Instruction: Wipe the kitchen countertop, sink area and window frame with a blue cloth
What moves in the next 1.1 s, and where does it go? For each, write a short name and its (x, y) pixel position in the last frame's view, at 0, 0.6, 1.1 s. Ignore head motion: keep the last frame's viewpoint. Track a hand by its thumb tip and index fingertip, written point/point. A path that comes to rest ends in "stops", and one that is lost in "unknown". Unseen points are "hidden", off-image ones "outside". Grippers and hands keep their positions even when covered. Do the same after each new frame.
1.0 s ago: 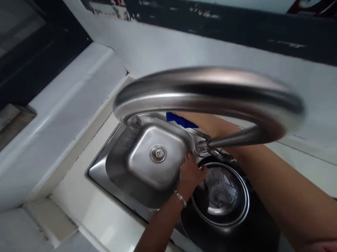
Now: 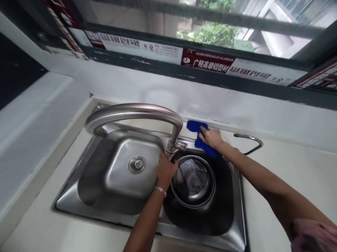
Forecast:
blue cloth: (203, 138) (177, 128) (218, 144)
right hand: (199, 134)/(200, 127) (176, 126)/(176, 122) (216, 136)/(218, 131)

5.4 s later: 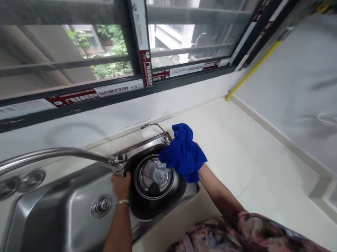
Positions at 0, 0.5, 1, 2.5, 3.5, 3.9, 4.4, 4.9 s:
blue cloth: hidden (206, 134) (196, 130) (187, 121) (196, 122) (187, 122) (168, 128) (196, 128)

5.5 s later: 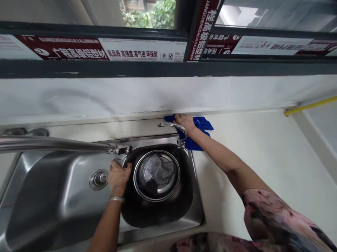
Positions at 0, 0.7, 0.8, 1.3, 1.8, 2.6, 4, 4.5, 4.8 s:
blue cloth: (193, 130) (198, 132) (203, 133) (210, 135) (193, 130) (205, 136) hidden (223, 134) (239, 133)
right hand: (175, 120)/(176, 119) (181, 119)/(184, 119) (189, 119)/(192, 118) (200, 119)/(200, 120) (176, 119)/(176, 120) (196, 119)/(201, 118) unknown

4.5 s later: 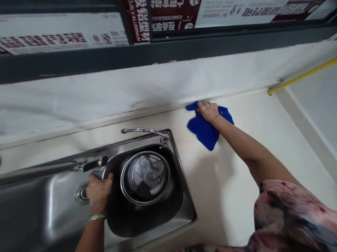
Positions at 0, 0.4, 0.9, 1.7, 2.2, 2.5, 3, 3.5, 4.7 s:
blue cloth: (209, 125) (225, 121) (233, 120) (211, 116) (182, 123) (163, 128) (145, 129) (146, 130) (149, 130)
right hand: (196, 108)/(198, 107) (213, 104)/(215, 103) (234, 103)/(235, 102) (211, 95)/(215, 99) unknown

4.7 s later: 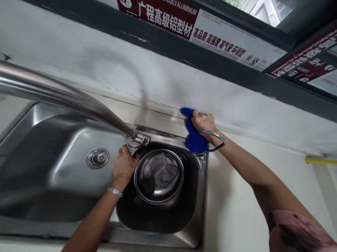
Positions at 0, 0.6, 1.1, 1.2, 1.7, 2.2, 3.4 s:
blue cloth: (195, 133) (178, 126) (206, 136) (212, 136) (205, 135) (186, 129) (234, 143)
right hand: (195, 116)/(195, 116) (172, 110)/(171, 107) (217, 126)/(221, 122) (223, 128)/(228, 124) (207, 121)/(209, 121) (178, 114)/(181, 111) (192, 122)/(188, 113)

